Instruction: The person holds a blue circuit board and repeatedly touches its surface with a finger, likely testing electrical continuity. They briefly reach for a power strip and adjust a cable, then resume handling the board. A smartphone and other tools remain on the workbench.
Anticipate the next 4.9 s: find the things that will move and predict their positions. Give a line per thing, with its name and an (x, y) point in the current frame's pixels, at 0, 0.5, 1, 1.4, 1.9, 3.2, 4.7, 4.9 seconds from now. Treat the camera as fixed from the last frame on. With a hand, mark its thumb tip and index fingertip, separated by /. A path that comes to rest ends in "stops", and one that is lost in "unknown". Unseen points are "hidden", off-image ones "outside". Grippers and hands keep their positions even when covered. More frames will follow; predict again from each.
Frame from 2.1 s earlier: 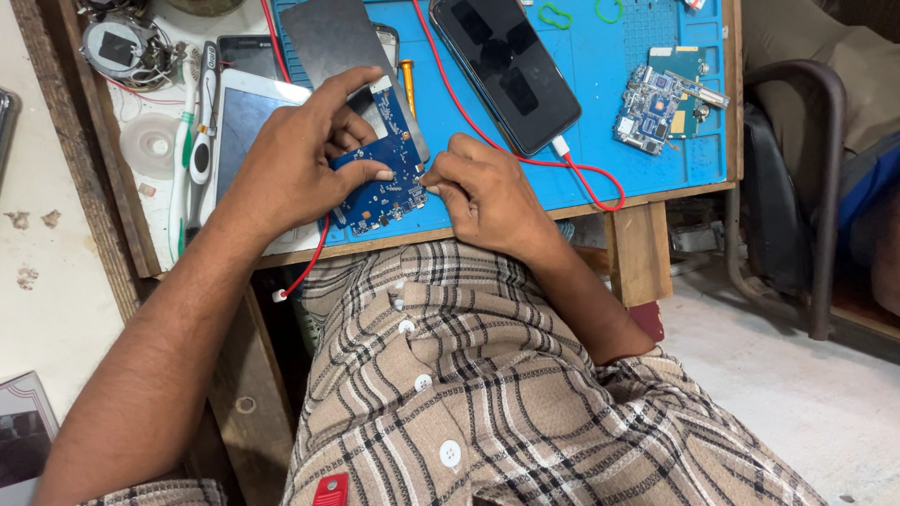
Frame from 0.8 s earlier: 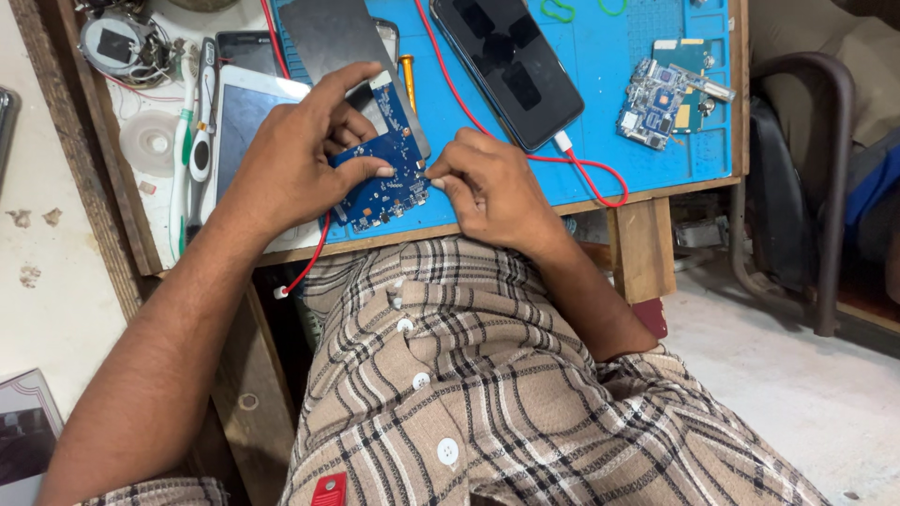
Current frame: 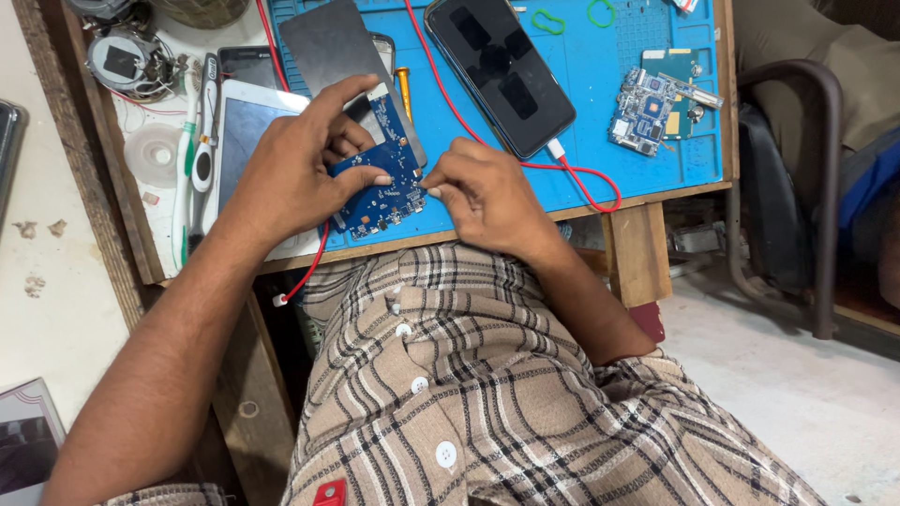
left hand: (388, 180)/(376, 75) (389, 182)/(374, 77) (392, 182)/(379, 75) (392, 183)/(380, 77) (391, 183)/(378, 76) (391, 183)/(380, 77) (371, 173)/(352, 71) (368, 170)/(346, 70)
right hand: (440, 189)/(432, 187) (440, 187)/(432, 184) (437, 191)/(433, 191) (443, 192)/(434, 192) (447, 194)/(440, 193) (440, 196)/(432, 194) (463, 180)/(463, 171) (467, 181)/(467, 173)

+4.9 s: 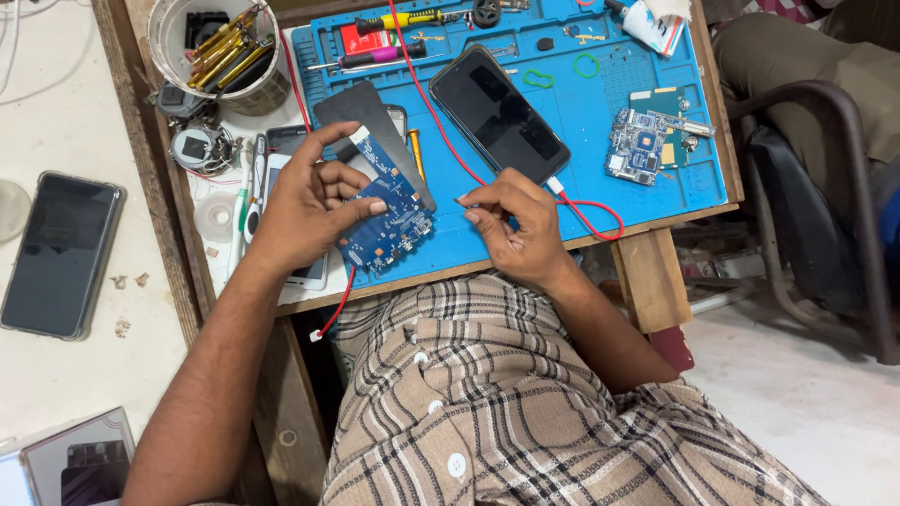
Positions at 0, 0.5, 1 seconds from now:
blue circuit board: (385, 216) (383, 215) (333, 143)
left hand: (380, 208)/(358, 127) (371, 203)/(335, 112) (349, 118)/(359, 88)
right hand: (465, 210)/(465, 203) (466, 219)/(463, 208) (454, 232)/(452, 221)

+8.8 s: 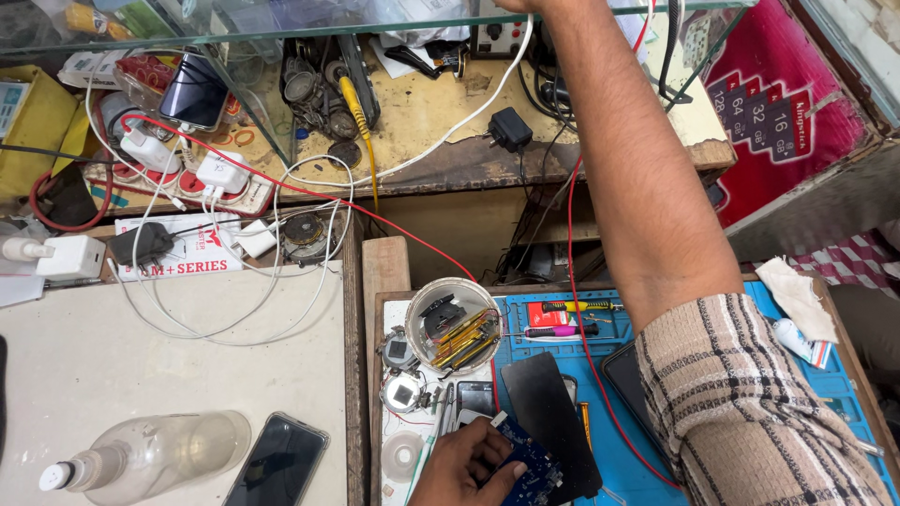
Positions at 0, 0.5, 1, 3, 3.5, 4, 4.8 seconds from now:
blue circuit board: (523, 467) (528, 470) (502, 476) hidden hidden hidden (445, 412)
left hand: (518, 470)/(501, 456) (519, 472)/(503, 459) (500, 466)/(489, 454) (490, 375)/(472, 355) unknown

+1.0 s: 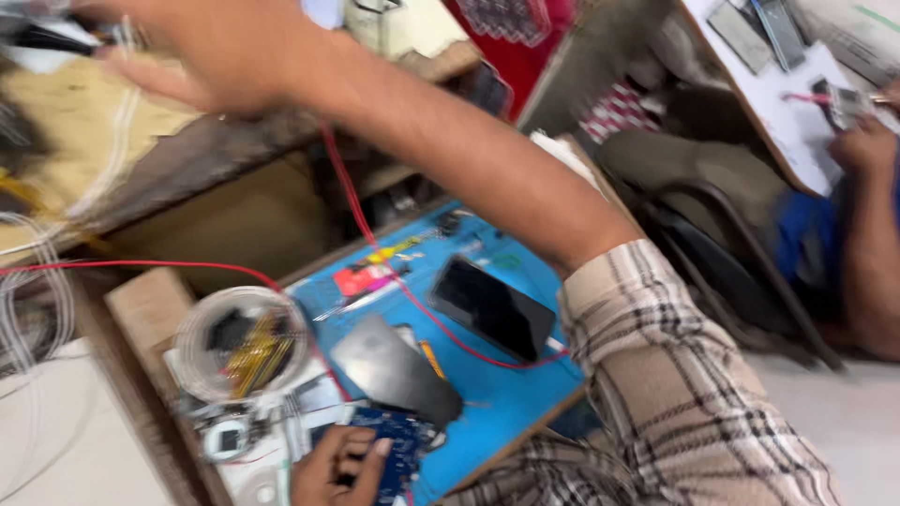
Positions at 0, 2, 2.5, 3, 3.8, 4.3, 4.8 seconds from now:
blue circuit board: (390, 447) hidden hidden hidden (280, 430) (280, 441) (289, 430)
dark grey phone display panel: (394, 371) (394, 371) (394, 371) (394, 371) (385, 389) (381, 393) (385, 380)
left hand: (384, 439)/(371, 434) (324, 366)/(298, 355) unknown

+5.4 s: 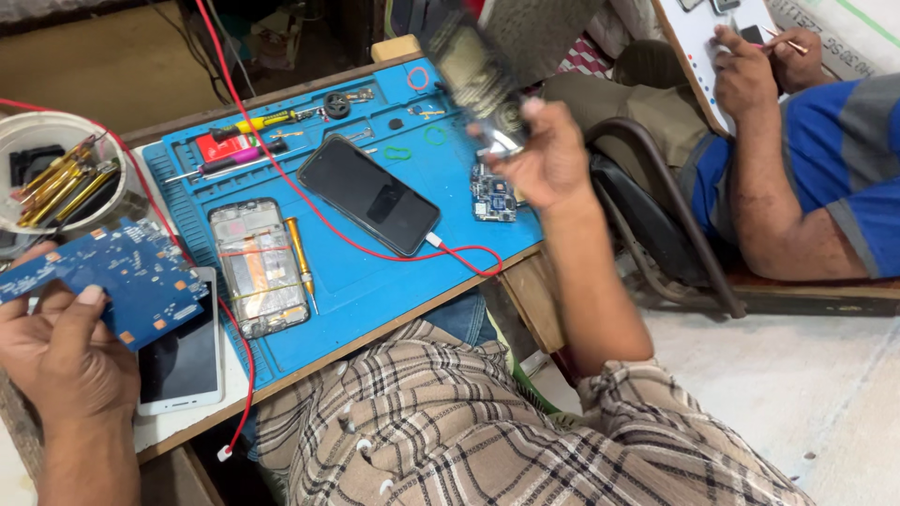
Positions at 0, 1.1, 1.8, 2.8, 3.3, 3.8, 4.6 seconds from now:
blue circuit board: (124, 281) (147, 285) (153, 289) (141, 280) (189, 287) (284, 307) (283, 313)
dark grey phone display panel: (475, 77) (249, 283) (249, 283) (198, 302) (131, 295) stops
white cloth: hidden (474, 69) (519, 82) (501, 120) stops
left hand: (101, 292)/(51, 247) (116, 287)/(81, 246) (124, 291)/(92, 261) (102, 277)/(54, 236) (164, 282)/(104, 232) (264, 298)/(194, 223) (254, 301)/(194, 229)
right hand: (517, 116)/(493, 93) (469, 106)/(489, 54) (533, 105)/(533, 85) (284, 346)/(273, 298) (304, 319)/(297, 285) (354, 290)/(344, 281) (341, 305)/(331, 294)

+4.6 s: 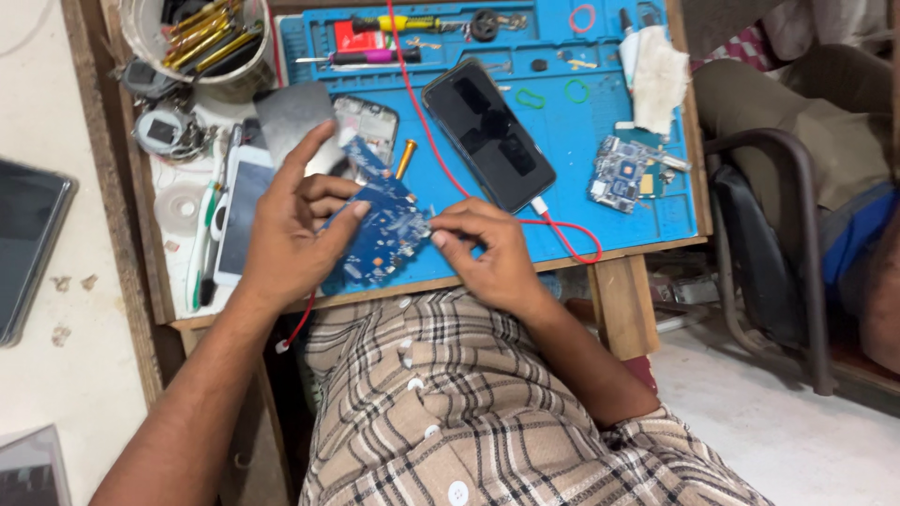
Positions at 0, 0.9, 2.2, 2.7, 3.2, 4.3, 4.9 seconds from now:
blue circuit board: (382, 228) (302, 175) (304, 178) (311, 183) stops
left hand: (360, 209)/(323, 122) (298, 174)/(289, 132) (307, 179)/(300, 145) (312, 183)/(307, 153) (317, 185)/(312, 155) (338, 209)/(310, 148) (346, 216)/(321, 144)
right hand: (436, 236)/(429, 223) (424, 241)/(420, 232) (463, 183)/(520, 103) (463, 186)/(517, 107) (461, 184)/(514, 112) (502, 205)/(543, 140) (401, 263)/(410, 229)

